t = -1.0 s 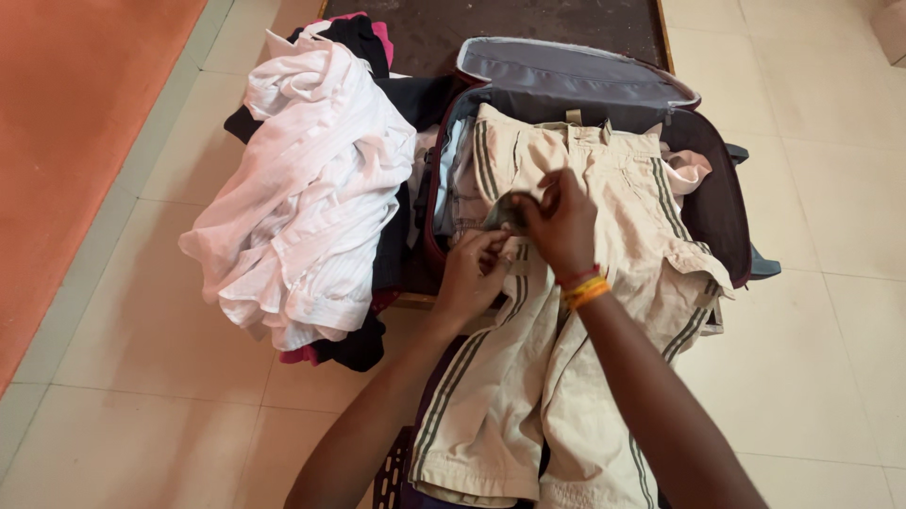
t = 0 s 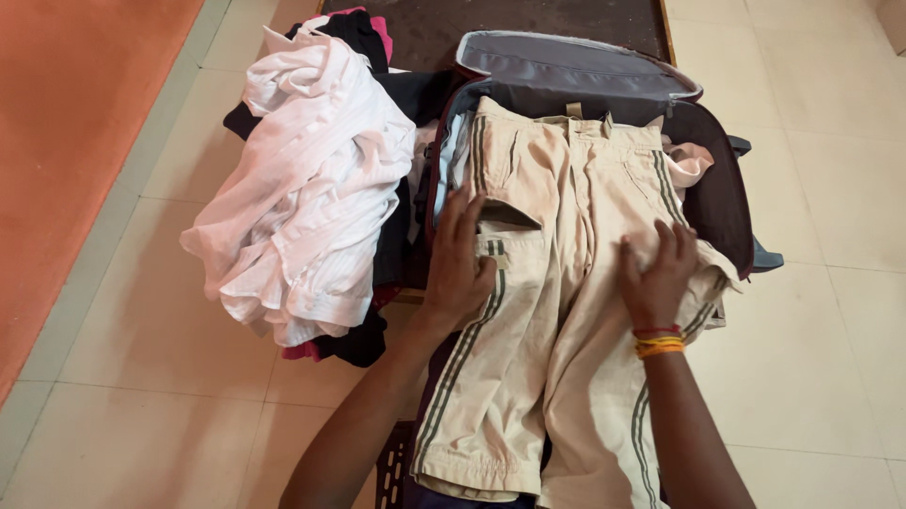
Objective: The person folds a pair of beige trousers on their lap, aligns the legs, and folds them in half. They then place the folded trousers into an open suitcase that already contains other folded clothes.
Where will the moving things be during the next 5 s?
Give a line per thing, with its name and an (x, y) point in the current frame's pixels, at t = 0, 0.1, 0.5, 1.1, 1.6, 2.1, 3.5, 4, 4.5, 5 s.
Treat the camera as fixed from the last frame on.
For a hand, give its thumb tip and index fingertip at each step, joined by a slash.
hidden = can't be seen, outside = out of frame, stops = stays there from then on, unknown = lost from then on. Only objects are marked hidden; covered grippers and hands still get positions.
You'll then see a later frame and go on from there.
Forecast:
beige trousers with green side stripes: (563, 287) (565, 286) (571, 287) (569, 292) (572, 296) (573, 296) (581, 293) (581, 308) (572, 310) (574, 314)
left hand: (485, 254)/(479, 198) (501, 261)/(493, 209) (509, 271)/(500, 237) (511, 269)/(500, 236) (512, 269)/(501, 237) (512, 269)/(500, 236) (510, 266)/(503, 244) (539, 356)/(521, 338) (522, 284)/(502, 234) (507, 274)/(506, 245)
right hand: (621, 240)/(650, 222) (626, 250)/(649, 236) (626, 256)/(634, 244) (627, 257)/(633, 244) (627, 258)/(633, 245) (628, 256)/(634, 244) (636, 242)/(634, 249) (590, 326)/(593, 315) (619, 277)/(643, 265) (691, 282)/(690, 282)

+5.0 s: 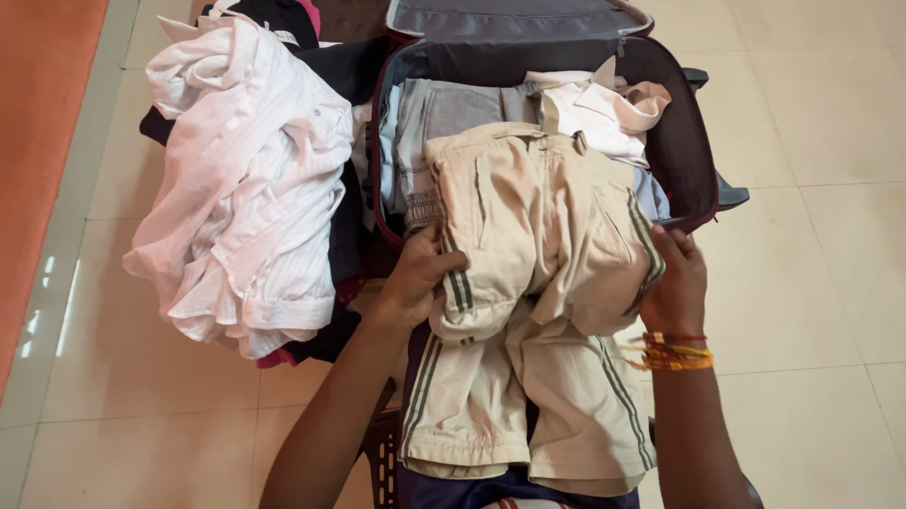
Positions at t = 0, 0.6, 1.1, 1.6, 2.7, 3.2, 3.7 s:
beige trousers with green side stripes: (535, 287) (541, 293) (363, 245) (255, 206) (262, 215) stops
folded grey shorts with elastic waistband: (456, 116) (456, 116) (456, 116) (456, 116) (456, 116) (456, 116) (471, 153)
left hand: (467, 253)/(465, 222) (473, 278)/(483, 261) (229, 286)/(192, 220) (289, 205)/(244, 166) (503, 247)/(510, 176) (504, 246)/(511, 184) (504, 228)/(505, 189)
right hand: (659, 233)/(659, 232) (635, 294)/(636, 255) (576, 286)/(579, 198) (352, 244)/(354, 212) (536, 359)/(551, 318) (535, 353)/(549, 316) (534, 352)/(549, 316)

